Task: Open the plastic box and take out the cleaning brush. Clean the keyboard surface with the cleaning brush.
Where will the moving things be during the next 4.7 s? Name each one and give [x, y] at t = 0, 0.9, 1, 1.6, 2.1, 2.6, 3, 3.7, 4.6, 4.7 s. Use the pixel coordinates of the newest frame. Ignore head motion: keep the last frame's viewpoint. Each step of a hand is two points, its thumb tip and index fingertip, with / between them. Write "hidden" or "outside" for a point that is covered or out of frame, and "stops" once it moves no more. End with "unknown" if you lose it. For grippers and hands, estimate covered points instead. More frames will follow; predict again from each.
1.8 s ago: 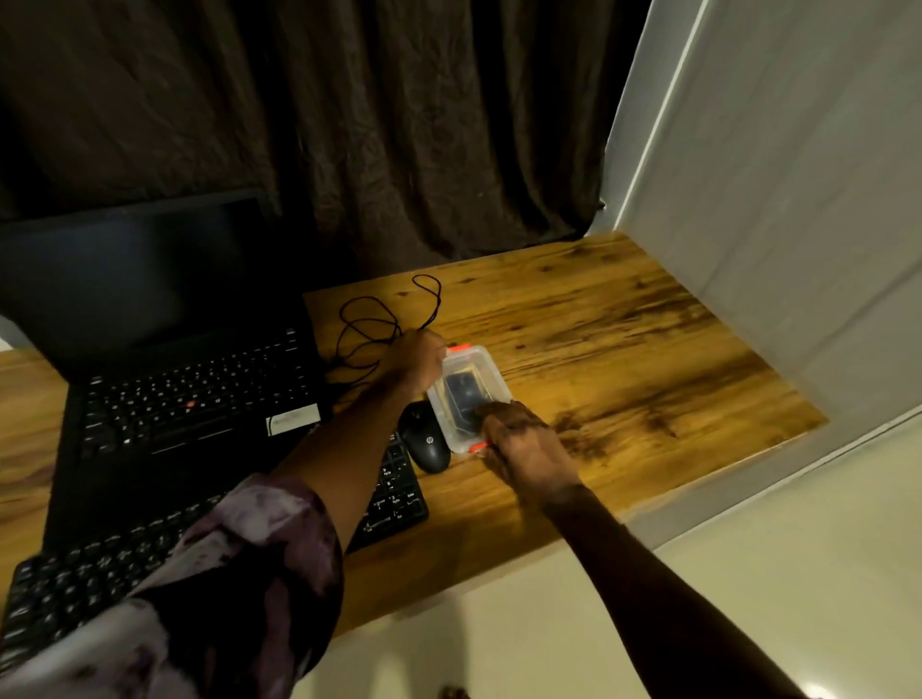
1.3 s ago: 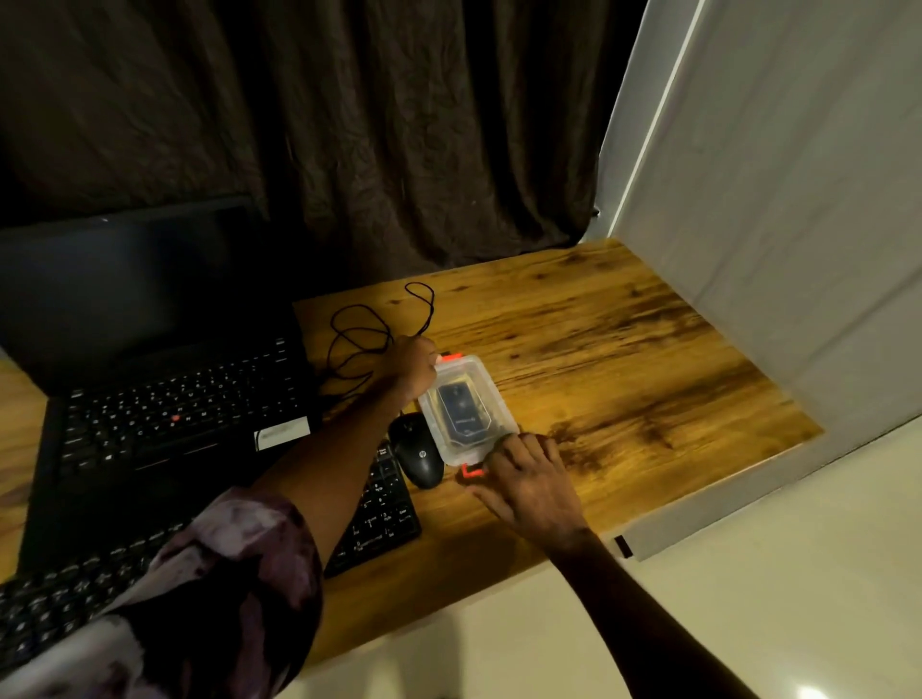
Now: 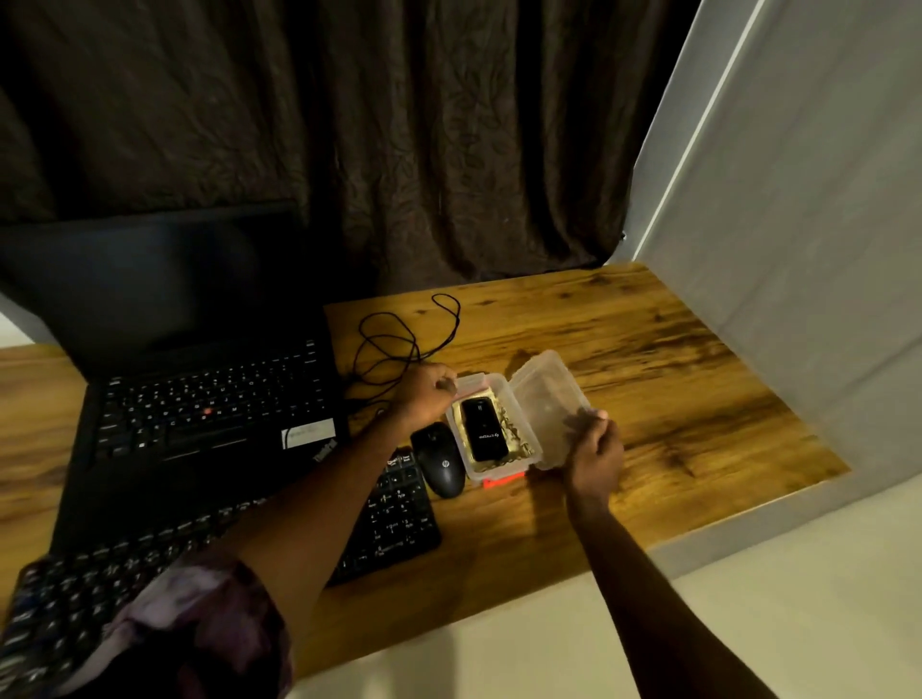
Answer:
clear plastic lid: [553, 408] [556, 426] stops
black cleaning brush: [484, 428] [476, 417] [474, 417] [371, 393] [219, 422] [188, 415] [195, 425] [36, 548] [21, 554] outside
left hand: [447, 382]/[454, 380] [432, 407]/[445, 391] [429, 410]/[443, 400] [320, 400]/[338, 394] [177, 418]/[195, 394] [162, 428]/[174, 392] [149, 439]/[168, 419] outside/[14, 558] outside/[17, 561] outside/[16, 562]
right hand: [598, 415]/[577, 417] [464, 417]/[494, 407] [464, 420]/[495, 410] [347, 390]/[368, 375] [218, 416]/[220, 389] [163, 393]/[171, 392] [179, 435]/[203, 416] [28, 551]/[50, 511] [6, 561]/[28, 531] outside

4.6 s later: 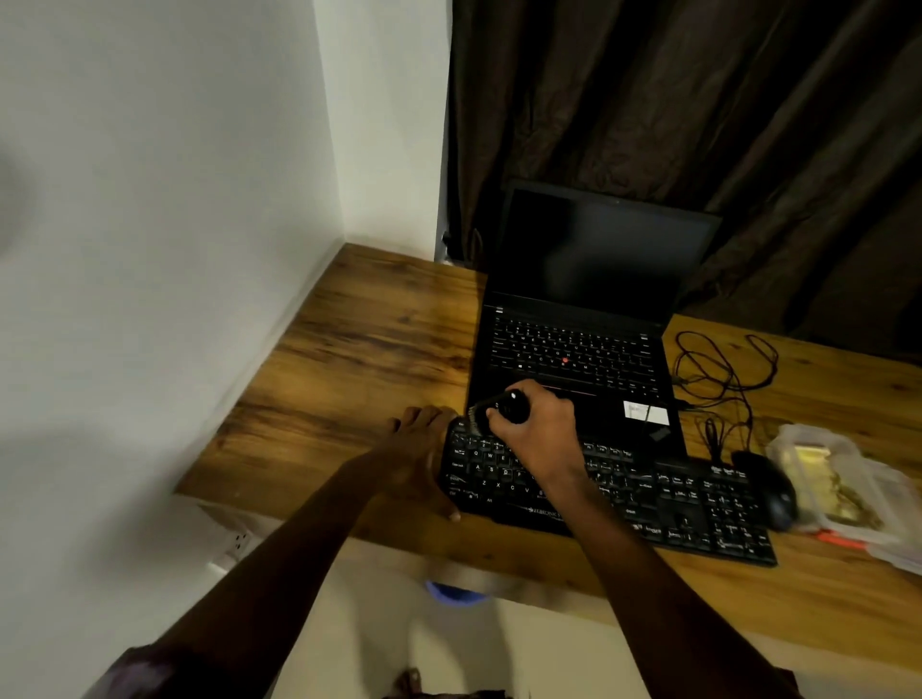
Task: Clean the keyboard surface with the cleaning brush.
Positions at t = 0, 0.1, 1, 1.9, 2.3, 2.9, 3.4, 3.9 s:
black cleaning brush: [500, 411] [483, 407] [519, 409] [497, 402] [485, 403] [528, 413] [539, 412] [559, 414]
right hand: [491, 411]/[504, 398] [472, 409]/[485, 394] [502, 411]/[511, 408] [483, 401]/[491, 402] [468, 402]/[476, 401] [510, 410]/[521, 412] [522, 413]/[531, 412] [542, 415]/[553, 410]

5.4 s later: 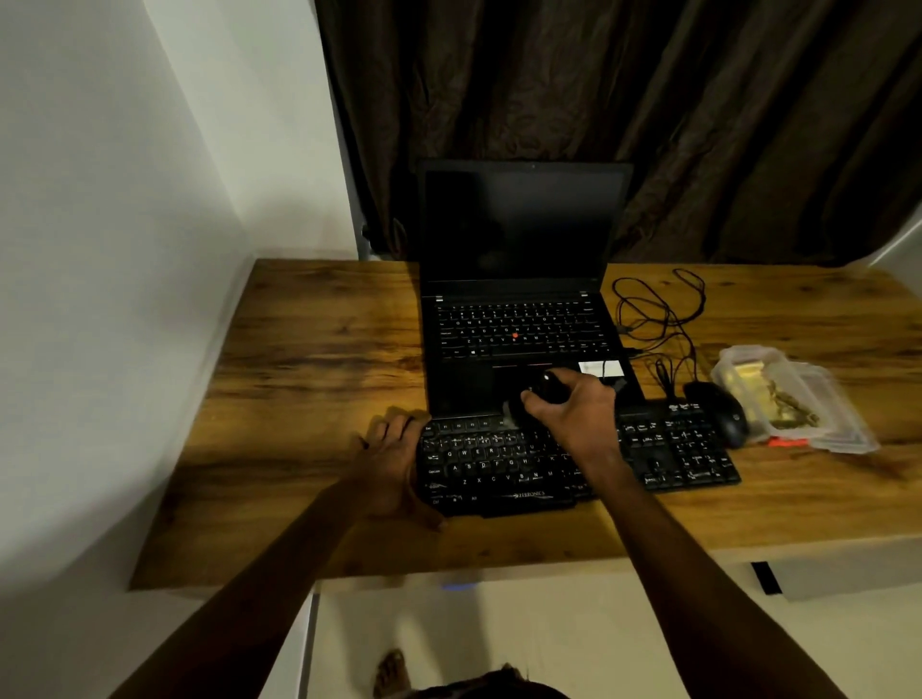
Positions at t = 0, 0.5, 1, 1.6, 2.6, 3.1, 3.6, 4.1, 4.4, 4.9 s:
black cleaning brush: [539, 392] [542, 391] [557, 389] [554, 392] [618, 384] [609, 385] [575, 388] [496, 390] [450, 400] [457, 404]
right hand: [525, 394]/[533, 388] [528, 394]/[535, 383] [541, 391]/[549, 378] [540, 397]/[547, 385] [607, 386]/[618, 372] [591, 389]/[610, 371] [562, 391]/[577, 374] [485, 396]/[491, 390] [433, 410]/[441, 409] [440, 410]/[451, 413]

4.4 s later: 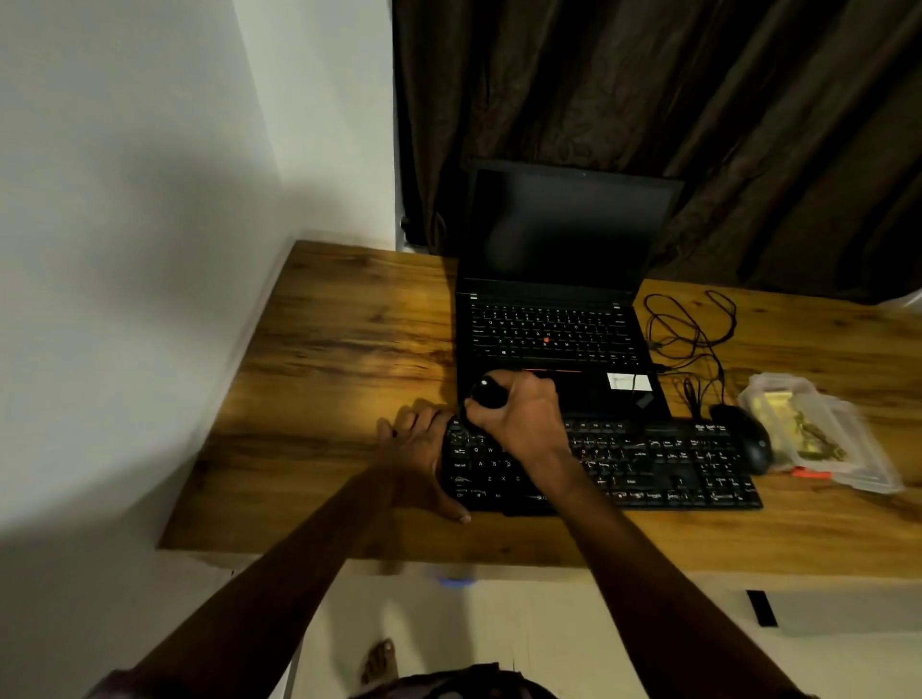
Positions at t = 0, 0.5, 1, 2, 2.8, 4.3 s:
black cleaning brush: [486, 396] [493, 401] [477, 408] [498, 407] [480, 408] [530, 409]
right hand: [468, 404]/[475, 404] [475, 405]/[485, 408] [460, 412]/[472, 411] [480, 410]/[490, 414] [465, 410]/[475, 417] [512, 410]/[519, 404]

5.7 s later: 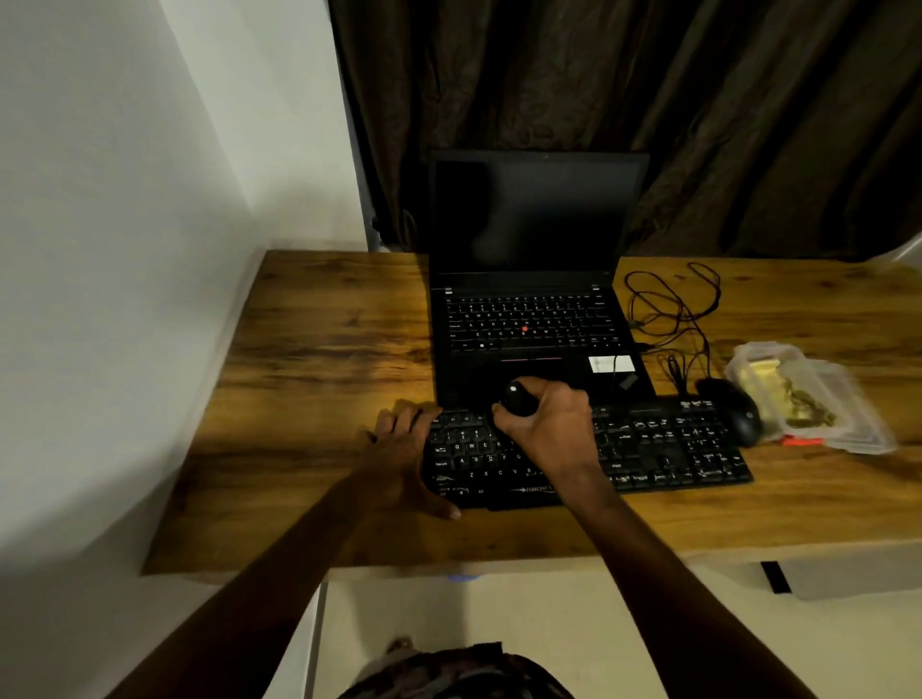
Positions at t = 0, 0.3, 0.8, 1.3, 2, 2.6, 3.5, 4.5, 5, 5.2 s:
black cleaning brush: [513, 402] [515, 406] [556, 403] [557, 404] [608, 400] [630, 397] [624, 395] [612, 403] [612, 406] [578, 410]
right hand: [496, 407]/[507, 412] [497, 411]/[505, 414] [539, 406]/[548, 408] [538, 407]/[546, 407] [589, 401]/[602, 389] [609, 397]/[625, 386] [606, 402]/[616, 394] [590, 409]/[602, 396] [593, 413]/[603, 402] [562, 414]/[569, 409]

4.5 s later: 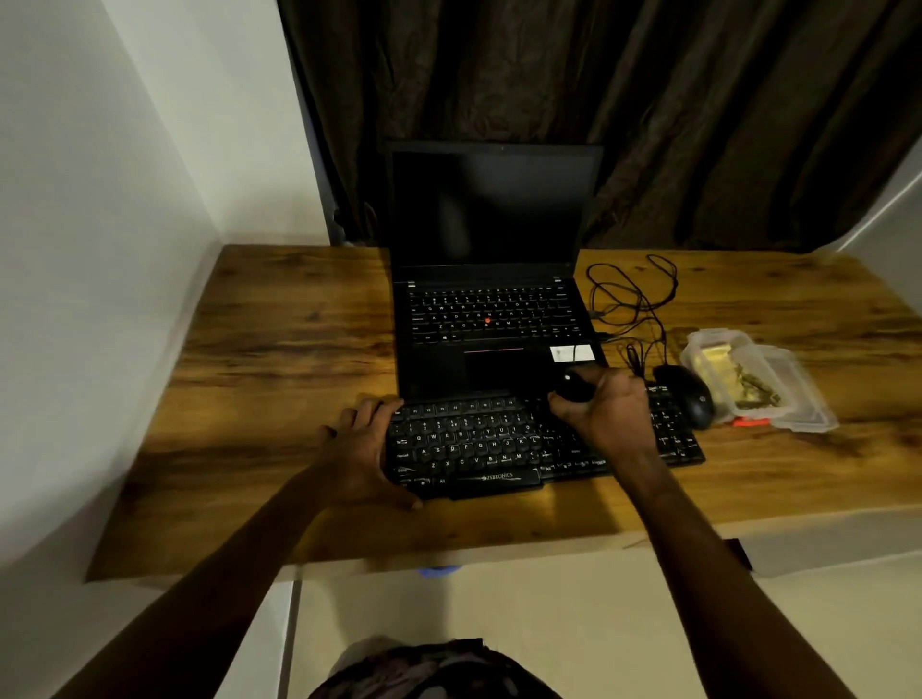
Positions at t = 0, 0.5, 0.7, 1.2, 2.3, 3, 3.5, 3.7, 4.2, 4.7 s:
black cleaning brush: [568, 389] [567, 392] [534, 396] [505, 398] [462, 404] [400, 409] [399, 411] [445, 410] [445, 412] [428, 418]
right hand: [546, 396]/[558, 383] [549, 399]/[559, 388] [519, 401]/[526, 396] [489, 405]/[494, 402] [440, 411]/[456, 405] [381, 418]/[393, 418] [382, 419]/[395, 421] [423, 412]/[436, 408] [426, 416]/[435, 416] [412, 424]/[420, 424]

